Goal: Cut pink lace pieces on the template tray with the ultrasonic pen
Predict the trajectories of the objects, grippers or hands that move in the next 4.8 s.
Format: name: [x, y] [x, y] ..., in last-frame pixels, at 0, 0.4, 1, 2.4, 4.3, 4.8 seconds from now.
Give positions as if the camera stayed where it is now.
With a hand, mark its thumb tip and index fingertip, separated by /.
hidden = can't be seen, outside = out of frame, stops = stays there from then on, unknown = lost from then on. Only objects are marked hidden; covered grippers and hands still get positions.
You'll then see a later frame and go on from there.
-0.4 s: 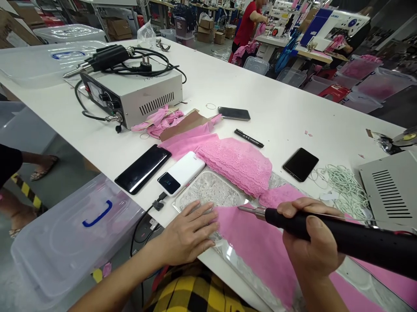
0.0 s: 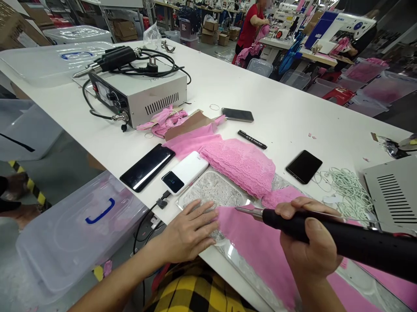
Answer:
black ultrasonic pen: [336, 237] [328, 233] [318, 233] outside hidden outside
left hand: [214, 238]/[221, 225] [214, 240]/[221, 225] [215, 243]/[220, 222] [211, 230]/[227, 223] outside outside
right hand: [306, 219]/[307, 212] [299, 216]/[302, 213] [295, 218]/[297, 212] outside unknown

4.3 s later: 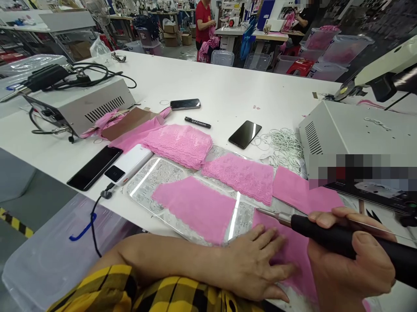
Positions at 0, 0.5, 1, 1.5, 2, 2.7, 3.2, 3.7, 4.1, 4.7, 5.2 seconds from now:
black ultrasonic pen: hidden [359, 244] [365, 247] [369, 256] [390, 270] outside outside outside outside outside outside
left hand: outside/[298, 265] outside/[298, 265] outside/[298, 268] outside/[273, 284] outside/[269, 296] [269, 290]/[275, 273] [254, 238]/[266, 222] stops

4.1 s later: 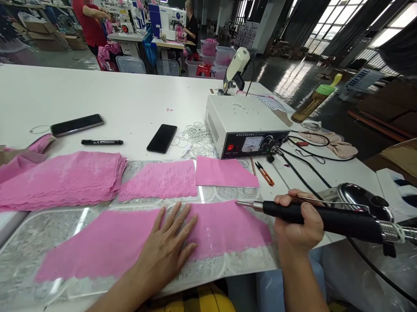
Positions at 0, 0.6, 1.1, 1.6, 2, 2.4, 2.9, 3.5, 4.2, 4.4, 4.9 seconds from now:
black ultrasonic pen: [319, 218] [317, 216] [342, 227] [342, 232] [340, 230] [368, 250] [379, 256] [395, 268] [392, 275] [352, 249] [302, 218]
right hand: [303, 205]/[300, 199] [300, 203]/[299, 199] [325, 214]/[321, 208] [323, 219]/[321, 214] [319, 215]/[317, 212] [348, 235]/[343, 227] [358, 239]/[351, 232] [369, 249]/[365, 242] [374, 262]/[374, 256] [349, 245]/[351, 240] [284, 208]/[286, 202]

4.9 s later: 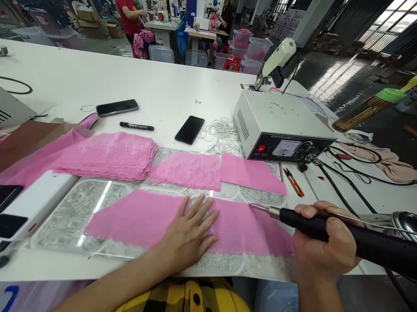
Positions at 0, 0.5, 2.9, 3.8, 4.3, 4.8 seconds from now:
black ultrasonic pen: [349, 237] [345, 234] [319, 270] hidden hidden hidden
pink lined lace piece: [138, 218] [138, 218] hidden [134, 250] [128, 246] [138, 227]
pink lined lace piece: [248, 229] [248, 229] [156, 227] [152, 229] [147, 228] [154, 216]
left hand: [215, 234]/[218, 213] [218, 236]/[218, 213] [115, 223]/[115, 224] [99, 240]/[101, 244] [85, 251]/[101, 238] [82, 209]/[89, 217]
right hand: [327, 221]/[330, 216] [325, 220]/[324, 216] [228, 255]/[230, 240] [181, 251]/[178, 250] [173, 264]/[167, 256] unknown

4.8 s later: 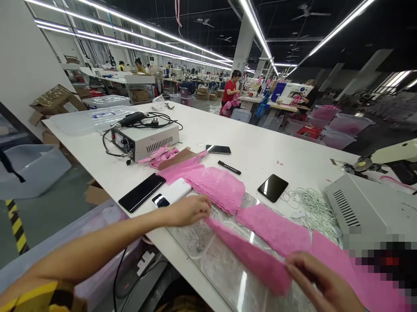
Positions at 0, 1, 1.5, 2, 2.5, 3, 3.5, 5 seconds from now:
pink lined lace piece: [253, 253] [219, 182] stops
sheer pink lace piece: hidden [281, 225] [270, 225] [249, 243] [248, 259] stops
left hand: [207, 212]/[207, 220] [244, 220]/[242, 223] [260, 220]/[260, 214] [214, 233]/[211, 238] [241, 220]/[241, 224] [247, 221]/[244, 216] [256, 223]/[255, 214] [257, 235]/[253, 224]

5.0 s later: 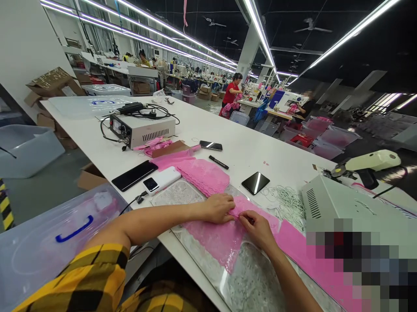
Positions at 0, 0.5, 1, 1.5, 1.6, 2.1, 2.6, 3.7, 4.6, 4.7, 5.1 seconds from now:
sheer pink lace piece: [254, 212] [255, 211] [263, 216] [317, 285] [318, 294] outside outside outside hidden hidden hidden
plain pink fabric piece: hidden hidden hidden [324, 259] [324, 259] [324, 259] [317, 256] outside outside outside outside
left hand: [234, 219]/[232, 210] [230, 203]/[231, 205] [270, 232]/[255, 223] [281, 263]/[284, 263] [278, 271]/[281, 275] [278, 259]/[277, 264] unknown
right hand: [240, 216]/[239, 220] [238, 213]/[239, 211] [274, 201]/[269, 204] outside outside outside [342, 289]/[331, 283] outside outside outside outside

